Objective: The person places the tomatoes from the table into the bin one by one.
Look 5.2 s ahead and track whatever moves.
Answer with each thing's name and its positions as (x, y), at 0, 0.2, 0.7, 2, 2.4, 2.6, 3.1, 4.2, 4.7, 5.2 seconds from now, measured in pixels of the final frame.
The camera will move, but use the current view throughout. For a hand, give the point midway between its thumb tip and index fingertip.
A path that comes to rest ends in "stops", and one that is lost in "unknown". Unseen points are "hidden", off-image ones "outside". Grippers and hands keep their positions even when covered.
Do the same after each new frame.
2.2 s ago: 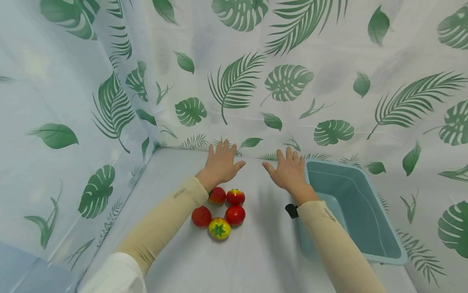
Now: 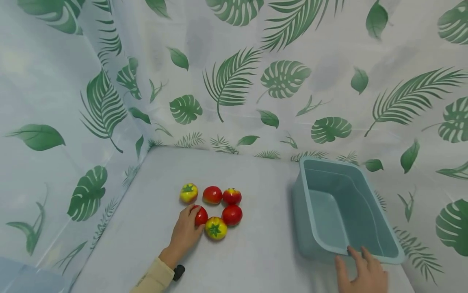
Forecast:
red and yellow tomato: (199, 216) (199, 217) (197, 208) (307, 197) (317, 198) (328, 200) (333, 205) (329, 201) stops
left hand: (210, 215) (210, 216) (210, 205) (314, 195) (326, 196) (336, 199) (340, 204) (259, 193) (232, 209) (226, 223)

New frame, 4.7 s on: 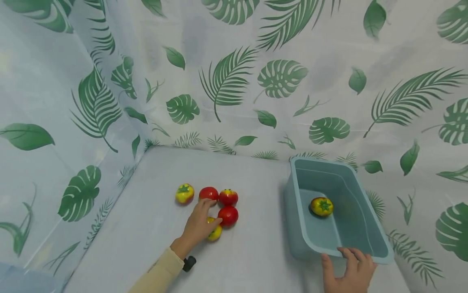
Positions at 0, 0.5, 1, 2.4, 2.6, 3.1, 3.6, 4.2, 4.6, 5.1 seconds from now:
red and yellow tomato: (214, 231) (211, 229) (212, 231) (226, 198) (229, 190) (254, 185) (305, 202) (336, 218) (350, 225) (353, 234)
left hand: (228, 210) (222, 224) (221, 226) (232, 192) (236, 184) (258, 180) (301, 192) (328, 208) (339, 213) (342, 222)

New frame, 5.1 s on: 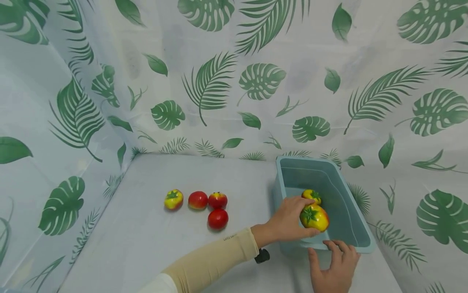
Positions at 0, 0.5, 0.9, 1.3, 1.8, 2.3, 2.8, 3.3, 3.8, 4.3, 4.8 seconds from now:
red and yellow tomato: (314, 218) (287, 219) stops
red and yellow tomato: (218, 219) (218, 219) (218, 219) (218, 218) (219, 218) (218, 220) (221, 217) (226, 203) (247, 193) (275, 195) (303, 200)
left hand: (324, 215) (312, 209) (280, 200) (248, 203) (230, 216) (229, 219) (231, 217) (236, 202) (256, 193) (285, 194) (311, 200)

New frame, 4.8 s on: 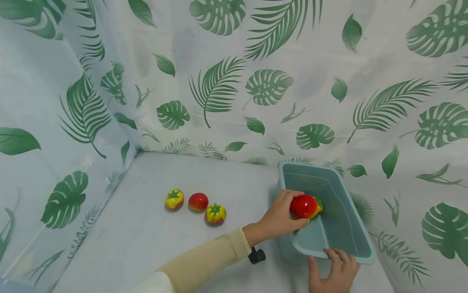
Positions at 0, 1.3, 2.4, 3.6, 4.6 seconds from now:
red and yellow tomato: (305, 208) (319, 235) (309, 245) stops
red and yellow tomato: (215, 214) (215, 214) (215, 214) (218, 218) (226, 212)
left hand: (313, 207) (332, 225) (263, 207) (230, 219) (236, 213)

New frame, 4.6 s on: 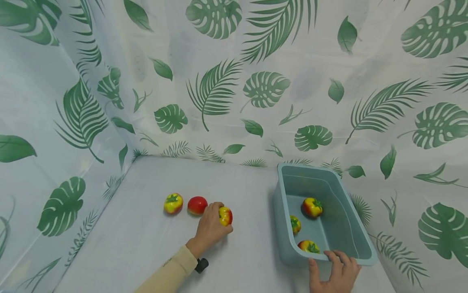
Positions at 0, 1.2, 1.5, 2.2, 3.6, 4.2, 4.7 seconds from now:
red and yellow tomato: (224, 216) (243, 185) (253, 186) (304, 200) hidden (294, 218) (294, 218)
left hand: (235, 216) (255, 184) (265, 184) (315, 199) (326, 210) (277, 188) (234, 184)

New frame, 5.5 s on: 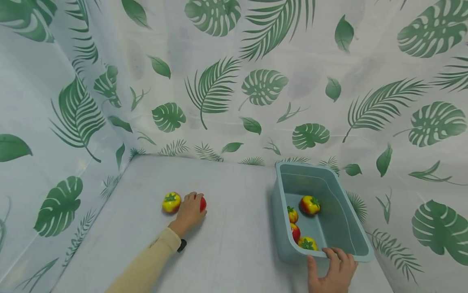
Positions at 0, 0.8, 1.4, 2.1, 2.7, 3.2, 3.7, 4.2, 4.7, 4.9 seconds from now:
red and yellow tomato: (200, 204) (210, 192) (259, 181) (307, 197) (335, 214) (323, 228) stops
left hand: (212, 202) (220, 190) (268, 179) (313, 193) (331, 210) (323, 208) (298, 196) (252, 184) (211, 182) (203, 184)

